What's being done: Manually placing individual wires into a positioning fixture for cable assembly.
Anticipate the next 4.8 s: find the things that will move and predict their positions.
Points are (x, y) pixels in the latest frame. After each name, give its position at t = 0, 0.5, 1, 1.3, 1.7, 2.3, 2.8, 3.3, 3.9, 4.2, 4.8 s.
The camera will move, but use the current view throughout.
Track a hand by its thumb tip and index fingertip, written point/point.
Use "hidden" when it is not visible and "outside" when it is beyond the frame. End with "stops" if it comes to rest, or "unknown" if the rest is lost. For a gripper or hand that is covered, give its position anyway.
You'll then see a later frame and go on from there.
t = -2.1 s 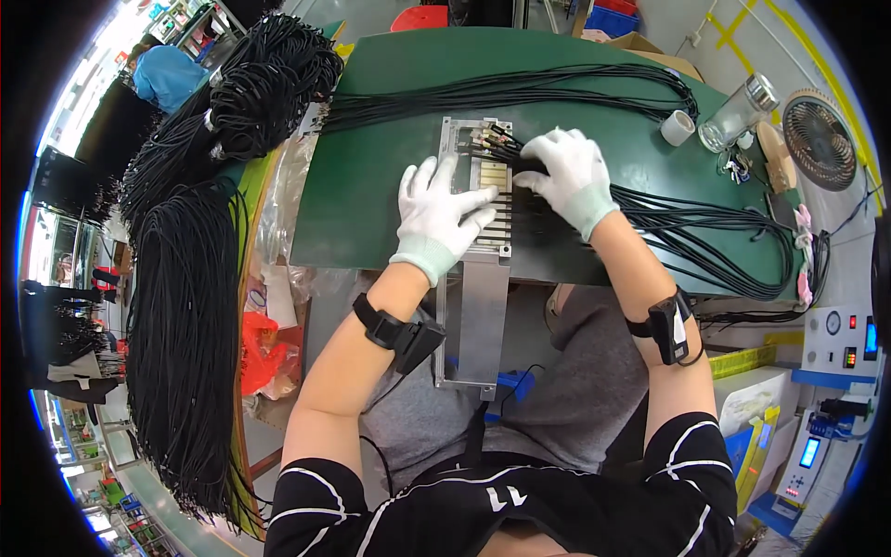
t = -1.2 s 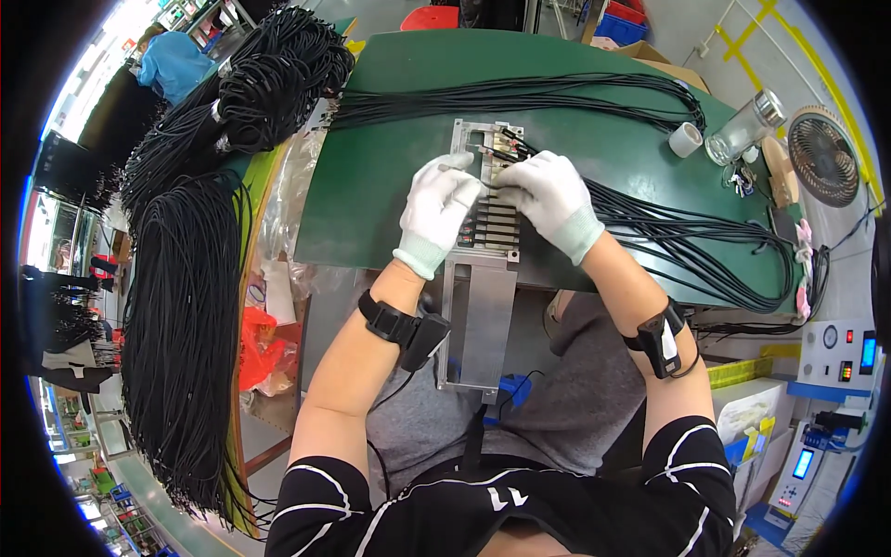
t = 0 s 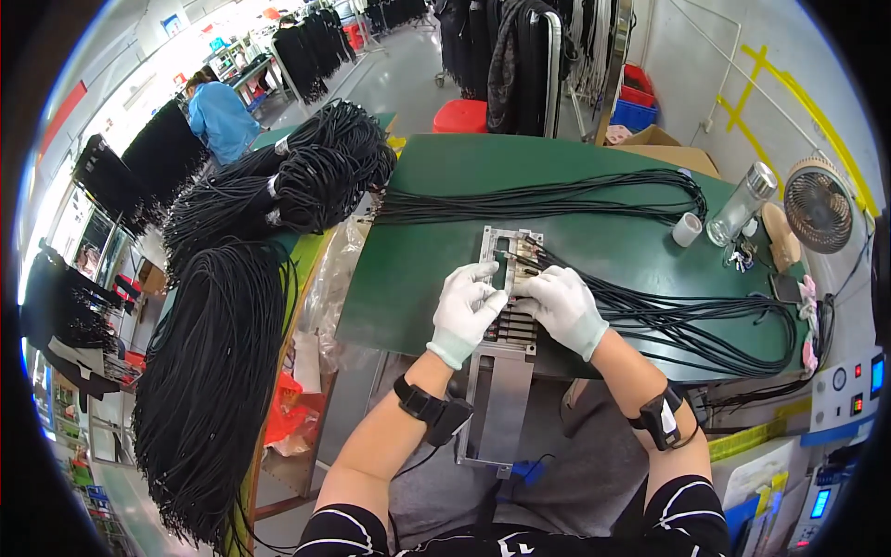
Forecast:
left hand: (502, 298)/(496, 298) (487, 287)/(483, 289) (483, 285)/(482, 277) (513, 303)/(515, 285) (505, 290)/(499, 282) (500, 283)/(492, 283) (504, 293)/(498, 287) (473, 269)/(471, 263) (482, 277)/(484, 269) (518, 304)/(519, 283) (520, 294)/(515, 280)
right hand: (518, 306)/(518, 295) (539, 297)/(542, 291) (544, 288)/(547, 283) (541, 288)/(545, 281) (562, 268)/(567, 263) (523, 292)/(527, 280) (520, 304)/(522, 293) (548, 281)/(550, 275) (553, 283)/(554, 279) (557, 273)/(559, 270) (560, 276)/(562, 267)

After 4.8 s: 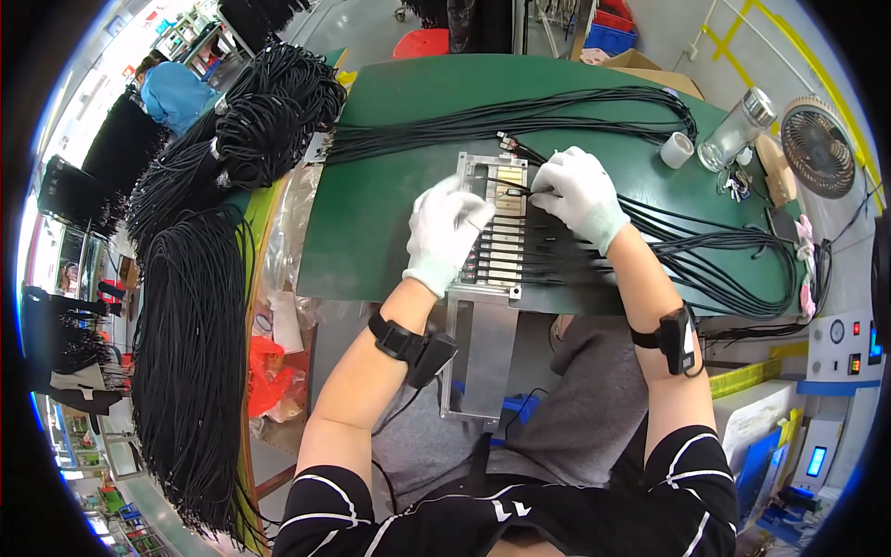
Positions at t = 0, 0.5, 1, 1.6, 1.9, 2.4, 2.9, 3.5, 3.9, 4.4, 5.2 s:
left hand: (499, 225)/(492, 210) (477, 211)/(471, 204) (460, 199)/(463, 193) (509, 229)/(509, 209) (481, 203)/(472, 195) (464, 193)/(460, 190) (476, 198)/(476, 187) (503, 219)/(506, 204) (479, 185)/(470, 187) (466, 187)/(460, 186) (508, 216)/(511, 197)
right hand: (542, 203)/(545, 193) (539, 217)/(541, 209) (550, 211)/(555, 209) (543, 203)/(549, 196) (546, 197)/(550, 187) (541, 202)/(540, 195) (549, 204)/(549, 199) (569, 167)/(573, 164) (552, 184)/(554, 178) (535, 196)/(537, 190) (547, 177)/(552, 170)

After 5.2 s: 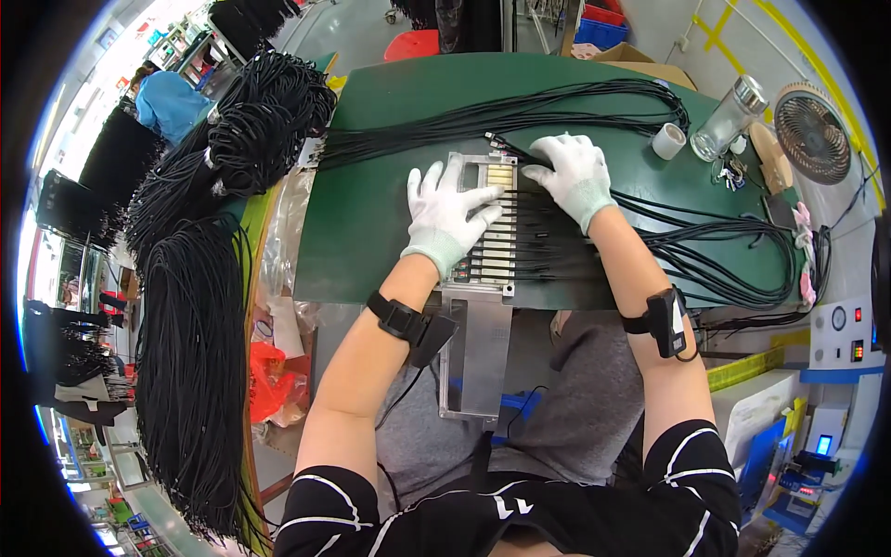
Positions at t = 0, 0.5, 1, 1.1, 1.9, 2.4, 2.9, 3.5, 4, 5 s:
bunch of black cables: (665, 248) (658, 241) (652, 240) (652, 235) (662, 245) (666, 245) (659, 241) (657, 242) (660, 246) (663, 245)
left hand: (493, 210)/(495, 190) (457, 176)/(451, 169) (484, 195)/(475, 191) (461, 184)/(456, 184) (452, 179)/(452, 171) (503, 208)/(495, 179) (479, 180)/(471, 166) (443, 166)/(440, 163) (447, 169)/(451, 166) (482, 178)/(474, 165)
right hand: (530, 168)/(535, 161) (530, 172)/(531, 165) (504, 200)/(504, 185) (510, 187)/(514, 174) (530, 179)/(532, 175) (540, 163)/(547, 159) (535, 165)/(537, 160) (522, 172)/(522, 165) (532, 169)/(532, 164) (538, 160)/(543, 152)

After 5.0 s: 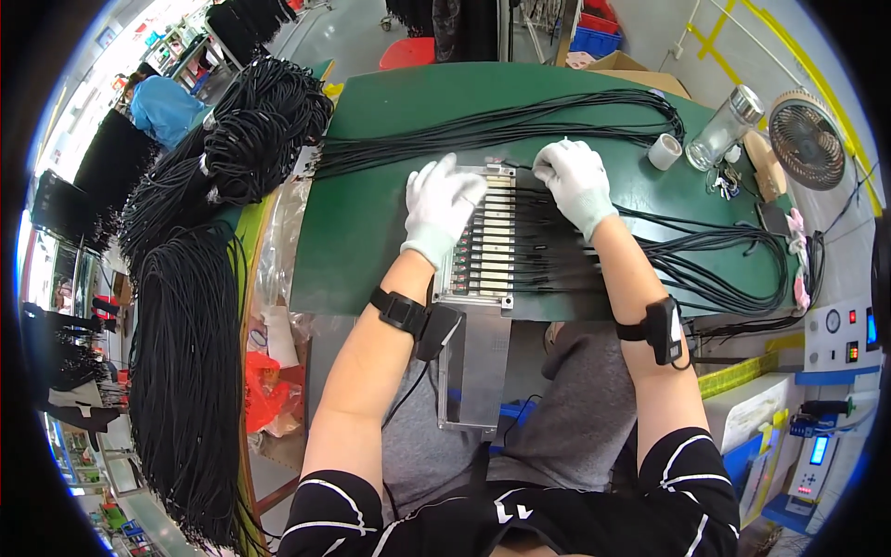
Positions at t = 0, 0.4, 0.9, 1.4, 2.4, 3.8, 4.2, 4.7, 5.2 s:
hinged metal cable fixture: (476, 284) (476, 284) (476, 284) (476, 284) (493, 248) (487, 240) stops
left hand: (481, 189)/(472, 175) (462, 175)/(454, 171) (443, 171)/(442, 171) (442, 173)/(445, 169) (420, 225)/(427, 213) (372, 271)/(368, 228) (353, 271)/(353, 221) (436, 208)/(458, 166) (482, 233)/(456, 192)
right hand: (536, 171)/(541, 163) (507, 185)/(507, 175) (526, 176)/(527, 173) (522, 185)/(512, 175) (502, 297)/(486, 263) (586, 351)/(590, 347) (587, 347)/(591, 343) (597, 353)/(602, 347) (600, 358)/(603, 350)

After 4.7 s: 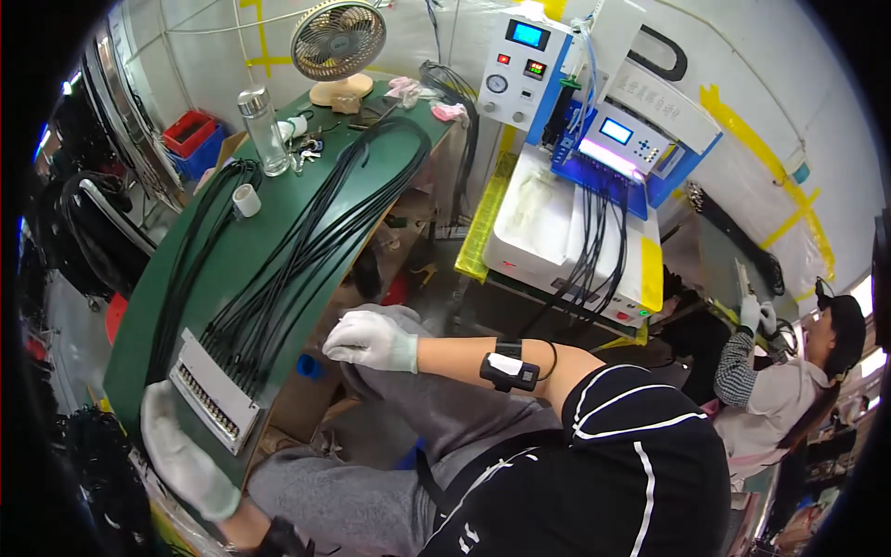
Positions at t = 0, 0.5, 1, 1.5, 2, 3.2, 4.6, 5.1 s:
hinged metal cable fixture: (214, 393) (214, 393) (214, 393) (214, 393) (214, 393) (214, 393) (320, 84) (638, 149)
hinged metal cable fixture: (606, 170) (606, 170) (606, 170) (606, 170) (606, 170) (500, 226) (233, 400) (226, 375)
bunch of black cables: (317, 240) (317, 240) (317, 240) (317, 240) (317, 240) (317, 240) (350, 218) (602, 289)
bunch of black cables: (592, 265) (592, 265) (592, 265) (592, 265) (592, 265) (528, 299) (331, 393) (352, 363)
left hand: (157, 419)/(148, 387) (223, 390)/(193, 387) (215, 392)/(191, 390) (213, 391)/(190, 387) (194, 409)/(180, 404) (315, 393)/(287, 356) (233, 416)/(223, 385) (201, 403)/(208, 383)
right hand: (333, 360)/(331, 353) (336, 359)/(332, 354) (338, 347)/(333, 343) (338, 341)/(333, 342) (445, 226)/(434, 228) (556, 176)/(548, 176) outside (673, 159)/(656, 159)

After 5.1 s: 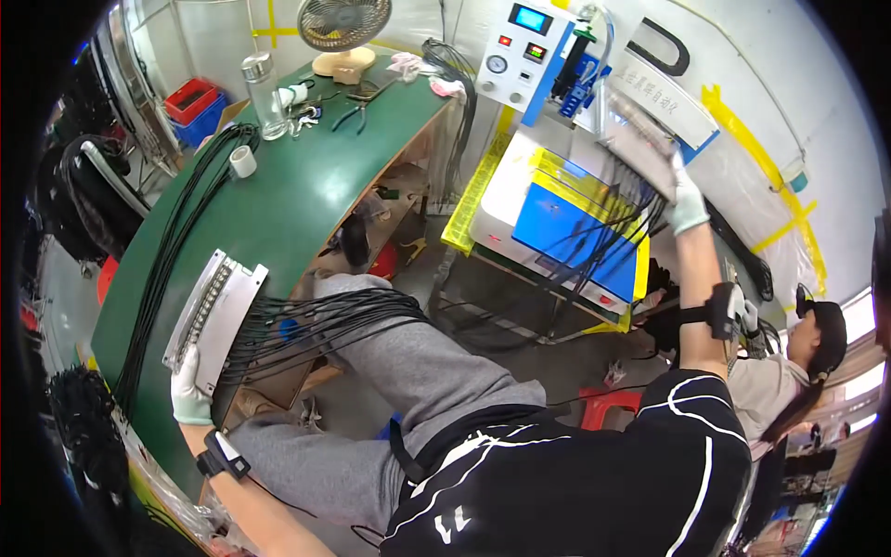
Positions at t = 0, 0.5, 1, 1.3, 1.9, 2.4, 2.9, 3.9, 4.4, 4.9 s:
hinged metal cable fixture: (640, 139) (603, 209) (595, 218) (593, 215) (594, 217) (594, 217) hidden hidden hidden hidden
hinged metal cable fixture: (216, 320) (219, 316) (212, 326) (210, 323) (211, 321) (212, 326) (229, 316) (199, 385) (220, 372) (221, 365)
bunch of black cables: (592, 265) (584, 271) (564, 276) (577, 261) (579, 249) (579, 249) hidden hidden hidden hidden
bunch of black cables: (341, 320) (346, 323) (344, 334) (342, 331) (343, 328) (334, 327) (328, 312) (312, 316) (293, 324) (290, 324)
left hand: (189, 349)/(198, 331) (187, 352)/(196, 337) (187, 361)/(191, 344) (184, 361)/(189, 342) (183, 354)/(190, 340) (191, 377)/(193, 371) (243, 372)/(217, 369) (166, 466)/(156, 449) (250, 379)/(200, 353) (250, 384)/(201, 357)
right hand: (674, 151)/(658, 150) (632, 211)/(632, 211) (633, 213)/(634, 212) (626, 215)/(634, 229) (634, 309)/(643, 274) (571, 190)/(569, 186) (260, 254)/(280, 255) (310, 260)/(310, 262) (302, 349)/(281, 346) (284, 338)/(284, 355)

